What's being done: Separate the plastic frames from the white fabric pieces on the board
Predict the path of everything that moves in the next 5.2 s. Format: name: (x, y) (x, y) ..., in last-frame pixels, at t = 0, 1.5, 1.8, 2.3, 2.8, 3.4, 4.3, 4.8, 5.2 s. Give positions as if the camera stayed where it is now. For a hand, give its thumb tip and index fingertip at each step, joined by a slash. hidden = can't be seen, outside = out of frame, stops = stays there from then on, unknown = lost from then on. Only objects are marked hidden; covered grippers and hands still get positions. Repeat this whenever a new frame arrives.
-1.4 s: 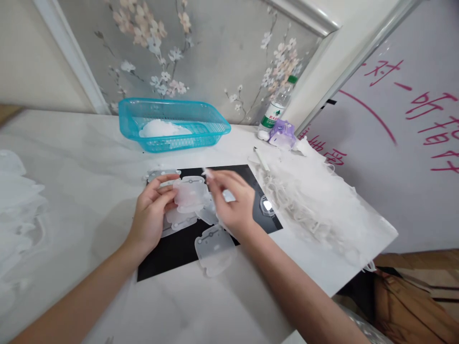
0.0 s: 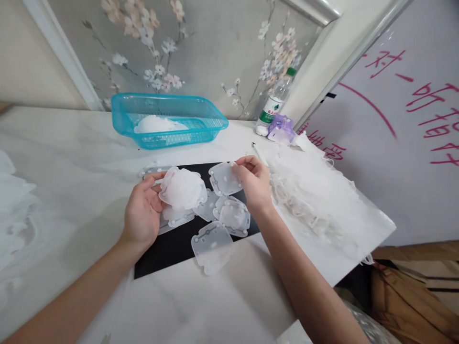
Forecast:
thin translucent sheet: hidden hidden hidden hidden hidden hidden (188, 181) (212, 169) hidden
left hand: (155, 180)/(166, 176) (175, 190)/(172, 180) (167, 185)/(168, 180) (179, 189)/(174, 179) (184, 191)/(175, 180) (185, 193)/(176, 181) (184, 192)/(177, 183) (186, 192)/(178, 182) (185, 190)/(176, 177)
right hand: (235, 166)/(238, 165) (211, 192)/(209, 192) (213, 190)/(211, 190) (208, 178)/(206, 180) (201, 182)/(197, 178) (200, 187)/(198, 184) (200, 185)/(198, 182) (231, 160)/(230, 167) (284, 155)/(284, 148)

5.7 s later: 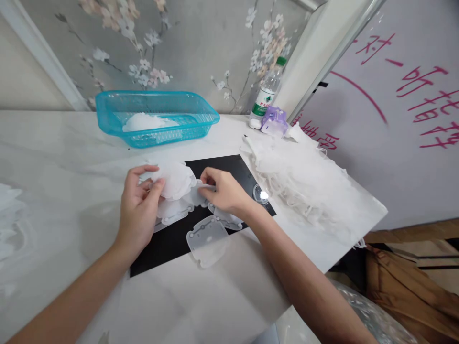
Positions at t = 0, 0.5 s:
translucent plastic frame piece: (201, 193) (206, 171)
right hand: (203, 188)/(201, 186) (214, 156)/(210, 164)

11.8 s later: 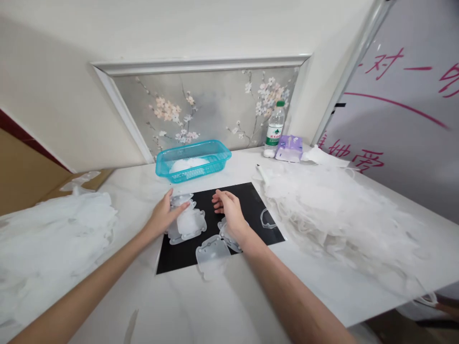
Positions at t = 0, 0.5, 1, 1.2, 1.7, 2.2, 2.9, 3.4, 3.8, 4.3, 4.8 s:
stack of translucent white plastic pieces: (188, 222) (182, 191) (185, 207) (182, 206) (174, 203) (177, 205) (183, 213) (180, 217) (182, 215) (181, 216) (178, 216)
translucent plastic frame piece: hidden (188, 221) (203, 202) (209, 193) (198, 202) hidden hidden hidden hidden hidden hidden
translucent plastic frame piece: hidden hidden (179, 232) (179, 232) (179, 232) (179, 232) (179, 232) (179, 232) (179, 232) (183, 235) (196, 203)
left hand: (188, 205)/(176, 192) (177, 187)/(179, 188) (176, 210)/(183, 192) (170, 205)/(180, 193) (168, 199)/(177, 191) (168, 205)/(180, 193) (162, 202)/(181, 196) (169, 209)/(189, 206) (167, 205)/(186, 198) (169, 208)/(183, 197) (167, 210)/(181, 202)
right hand: (216, 190)/(215, 199) (187, 231)/(190, 218) (208, 193)/(201, 198) (220, 180)/(204, 192) (208, 186)/(203, 205) (206, 201)/(203, 199) (210, 202)/(214, 193) (199, 211)/(191, 200) (212, 204)/(207, 205) (198, 222)/(194, 218) (215, 192)/(214, 195)

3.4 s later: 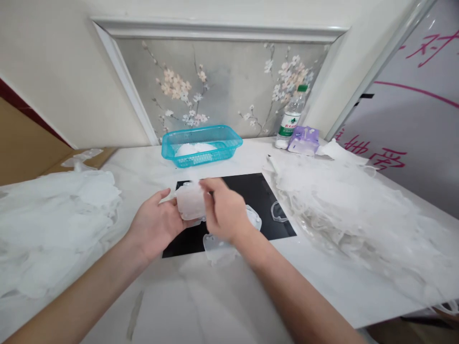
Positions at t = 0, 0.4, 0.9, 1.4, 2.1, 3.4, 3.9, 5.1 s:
stack of translucent white plastic pieces: (188, 201) (189, 199) (188, 200) (184, 200) (194, 201) (206, 196) (201, 192) (205, 191)
translucent plastic frame piece: (190, 217) (190, 217) (194, 221) (214, 186) hidden hidden hidden hidden
left hand: (175, 192)/(196, 191) (173, 188)/(193, 182) (176, 191)/(190, 181) (173, 193)/(187, 186) (184, 192)/(197, 188) (207, 210)/(206, 206) (184, 181)/(187, 180) (185, 181)/(184, 179)
right hand: (209, 196)/(201, 184) (221, 190)/(214, 191) (205, 208)/(201, 204) (226, 177)/(223, 181) (196, 198)/(198, 193) (215, 179)/(205, 185) (210, 187)/(205, 185) (213, 185)/(208, 183)

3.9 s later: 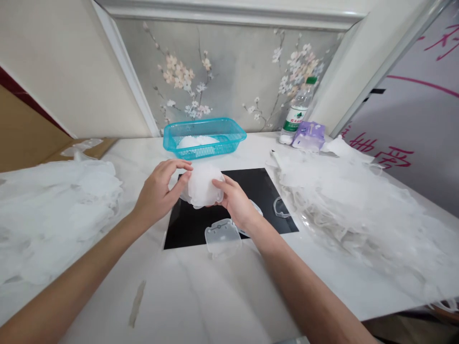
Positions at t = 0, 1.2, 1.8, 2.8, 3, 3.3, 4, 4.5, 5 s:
stack of translucent white plastic pieces: (204, 184) (208, 184) (208, 183) (209, 183) (209, 183) (209, 183) (203, 187) (191, 116) (202, 136)
left hand: (186, 173)/(189, 172) (187, 173)/(186, 171) (187, 175)/(184, 178) (176, 167)/(174, 170) (151, 158)/(149, 162) (133, 162)/(129, 173) (202, 191)/(200, 184) (182, 110)/(179, 128) (200, 193)/(192, 178)

